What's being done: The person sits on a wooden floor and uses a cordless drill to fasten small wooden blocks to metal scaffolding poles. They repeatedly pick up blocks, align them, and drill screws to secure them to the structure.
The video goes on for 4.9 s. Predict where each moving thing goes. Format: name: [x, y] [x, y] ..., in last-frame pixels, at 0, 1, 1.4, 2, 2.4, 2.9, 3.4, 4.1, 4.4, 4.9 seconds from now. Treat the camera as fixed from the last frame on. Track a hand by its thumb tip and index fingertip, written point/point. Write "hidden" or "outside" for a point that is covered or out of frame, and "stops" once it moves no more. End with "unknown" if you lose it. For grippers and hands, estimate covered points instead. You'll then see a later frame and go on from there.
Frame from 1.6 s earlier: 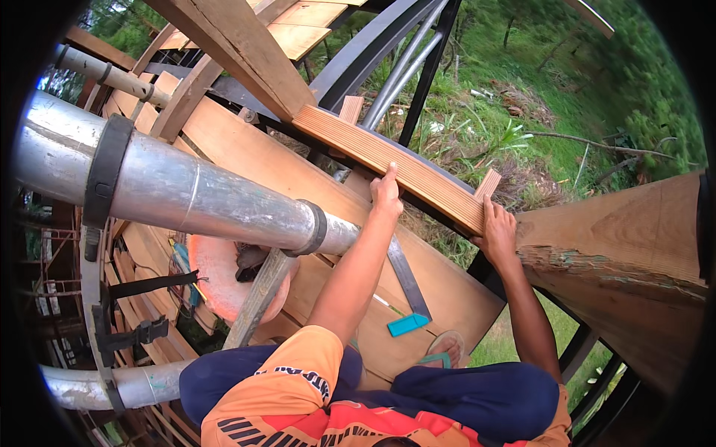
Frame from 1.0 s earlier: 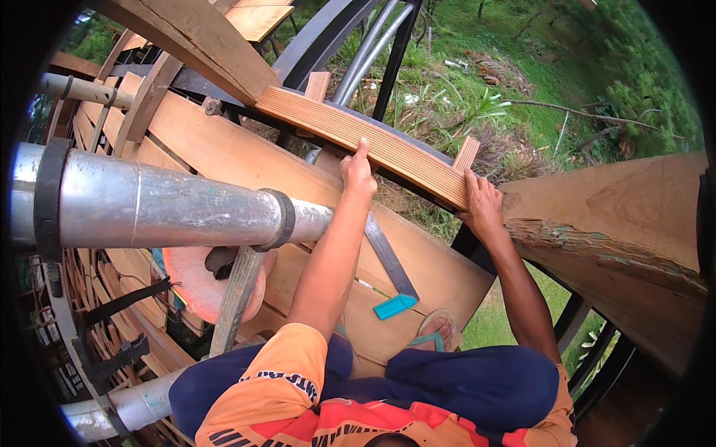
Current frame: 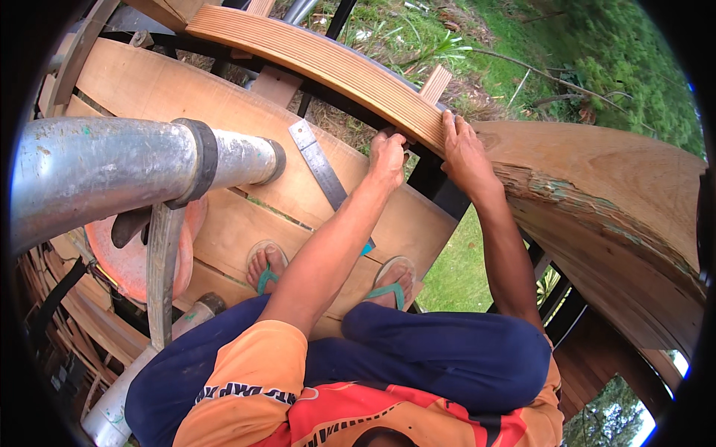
grooved wooden plank: [330, 65] [319, 63] [319, 62] [322, 59] [307, 60] [297, 47] [289, 64] stops
left hand: [404, 135]/[402, 125] [418, 150]/[413, 142] [366, 110]/[340, 100] [358, 110]/[328, 101] [280, 30]/[226, 50] [434, 171]/[432, 102] unknown
right hand: [455, 145]/[451, 112] [453, 149]/[451, 109] [440, 158]/[449, 106] [438, 158]/[449, 107] [438, 156]/[447, 104] [413, 132]/[426, 80] [314, 54]/[315, 29] [128, 161]/[151, 111] [141, 203]/[152, 146] [77, 285]/[108, 179]

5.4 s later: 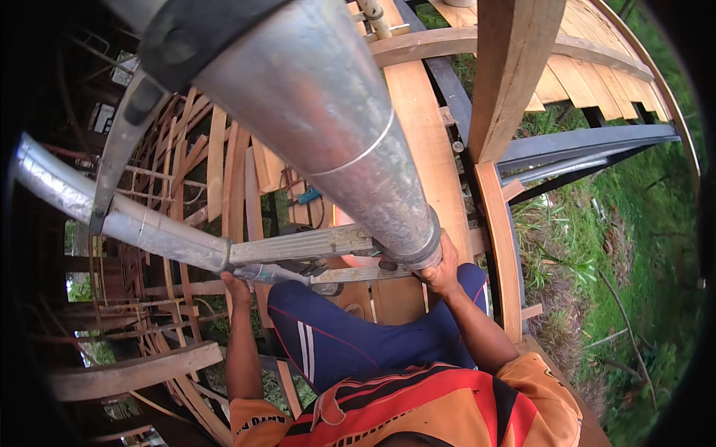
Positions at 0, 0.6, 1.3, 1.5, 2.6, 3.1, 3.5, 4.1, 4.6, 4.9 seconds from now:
teal electric drill: [309, 196] [309, 196] [309, 196] [316, 192] [347, 177] [231, 254] [219, 381] [473, 337] [484, 339] [483, 338]
left hand: [218, 277]/[229, 252] [322, 320]/[314, 310] [236, 270]/[240, 264] [274, 203]/[281, 197] [349, 182]/[331, 172] [215, 267]/[221, 240] [191, 394]/[173, 334] [482, 368]/[485, 320] [510, 217]/[481, 227] [499, 221]/[475, 233]
right hand: [424, 272]/[425, 235] [451, 232]/[446, 203] [461, 254]/[463, 213] [496, 263]/[489, 231] [471, 204]/[477, 200] [476, 243]/[473, 220] [429, 245]/[452, 227] [426, 370]/[464, 345] [461, 359]/[475, 337] [464, 357]/[473, 334]

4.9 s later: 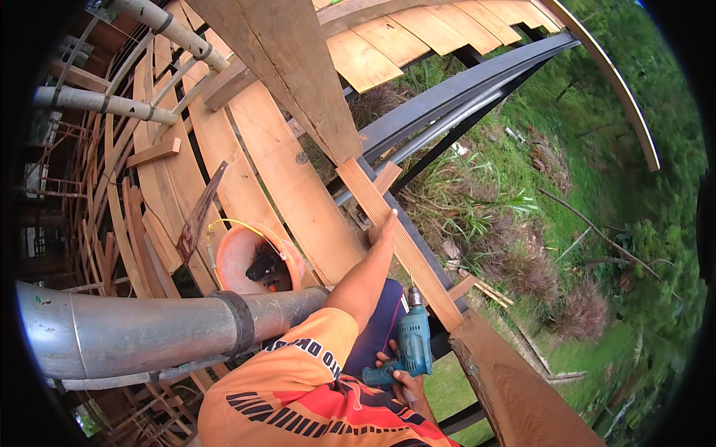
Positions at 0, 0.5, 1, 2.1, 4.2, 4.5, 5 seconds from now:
grooved wooden plank: [401, 240] [400, 234] [406, 234] [129, 440] [237, 339] [215, 355] [224, 339]
teal electric drill: [414, 341] [415, 338] [415, 375] [376, 446] [358, 443] outside outside
left hand: [394, 210]/[376, 229] [395, 208]/[386, 224] [398, 202]/[397, 208] outside [261, 361]/[220, 328] [241, 368]/[201, 333] [247, 350]/[214, 317]
right hand: [394, 372]/[400, 342] [397, 371]/[400, 343] [387, 403]/[394, 363] [369, 445]/[374, 412] [354, 444]/[362, 427] outside outside

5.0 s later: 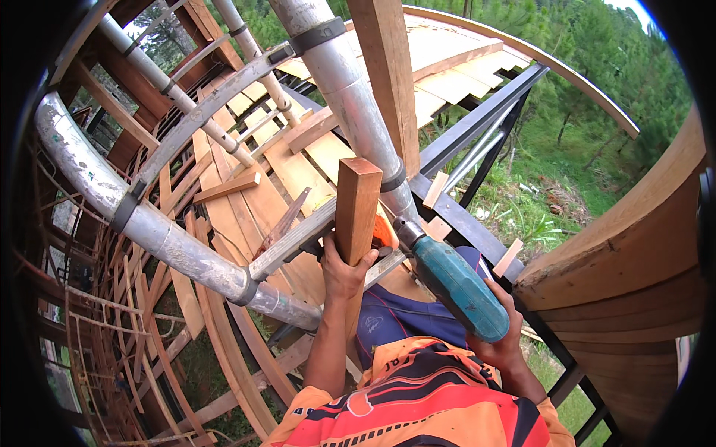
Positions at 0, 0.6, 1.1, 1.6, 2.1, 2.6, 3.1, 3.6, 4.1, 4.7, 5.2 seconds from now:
grooved wooden plank: [354, 240] [358, 235] [360, 234] [361, 232] [361, 232] [360, 231] [363, 232] [351, 225] [364, 210] stops
teal electric drill: [456, 285] [456, 280] [443, 297] [440, 298] [439, 309] [426, 302] [428, 300] [425, 291] [432, 296] [430, 292] [424, 291]
left hand: [374, 251]/[342, 231] [374, 250]/[350, 229] [373, 255]/[352, 230] [373, 257]/[351, 232] [372, 259]/[351, 234] [371, 259]/[350, 237] [372, 263]/[350, 239] [374, 251]/[326, 226] [381, 229]/[341, 192] stops
right hand: [470, 324]/[486, 280] [465, 319]/[486, 274] [439, 341]/[470, 291] [440, 330]/[467, 291] [448, 330]/[465, 299] [442, 324]/[455, 297] [438, 322]/[455, 293] [433, 324]/[454, 286] [446, 318]/[458, 291] [446, 310]/[455, 288] [443, 308]/[447, 288]

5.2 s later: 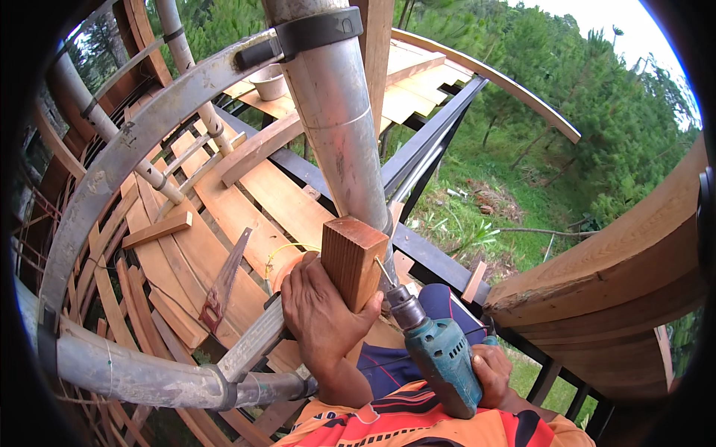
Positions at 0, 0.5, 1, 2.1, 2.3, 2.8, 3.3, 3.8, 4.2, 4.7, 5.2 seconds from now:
grooved wooden plank: [355, 276] [355, 275] [353, 274] [346, 266] stops
teal electric drill: [441, 360] [440, 358] [439, 356] [422, 338] [422, 334] stops
left hand: [375, 296]/[320, 260] [376, 295]/[319, 259] [376, 295]/[319, 256] [366, 281]/[313, 250] [369, 278]/[315, 250] [367, 280]/[316, 254] [375, 283]/[314, 250] [366, 281]/[316, 255] stops
right hand: [459, 369]/[472, 357] [455, 368]/[471, 354] [455, 367]/[469, 352] [444, 362]/[446, 339] [447, 353]/[448, 334] [444, 358]/[451, 336] [448, 353]/[451, 333] [443, 352]/[449, 329] [427, 365]/[448, 325] [442, 353]/[445, 328] [433, 358]/[447, 326]

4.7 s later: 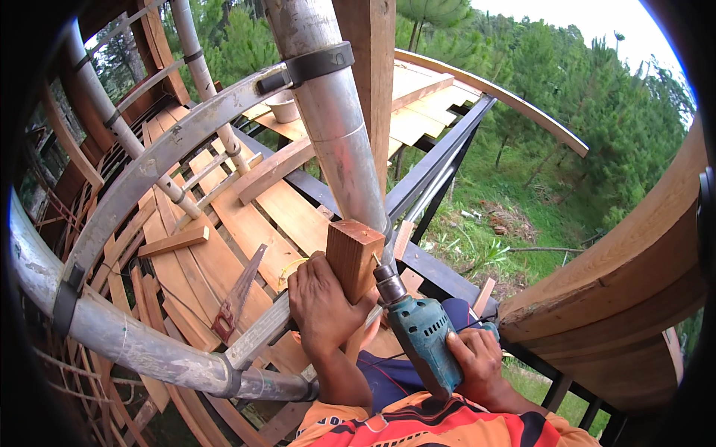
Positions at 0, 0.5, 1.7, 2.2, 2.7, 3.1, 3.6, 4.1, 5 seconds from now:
grooved wooden plank: [355, 274] [355, 271] [354, 273] [347, 285] [338, 310] [338, 315] [344, 278] [387, 352] [479, 211]
teal electric drill: [423, 339] [423, 337] [419, 340] [415, 341] [406, 349] [417, 367] [488, 330] [489, 309] [566, 297]
left hand: [375, 291]/[327, 265] [373, 290]/[327, 265] [368, 291]/[327, 263] [368, 291]/[322, 261] [364, 290]/[313, 261] [360, 284]/[313, 263] [360, 283]/[325, 265] [404, 363]/[346, 304] [422, 71]/[420, 60]
right hand: [444, 360]/[445, 333] [435, 365]/[447, 331] [418, 382]/[446, 330] [415, 383]/[444, 332] [409, 384]/[438, 338] [418, 399]/[447, 355] [484, 376]/[477, 341] [498, 348]/[479, 321] [560, 337]/[549, 311]

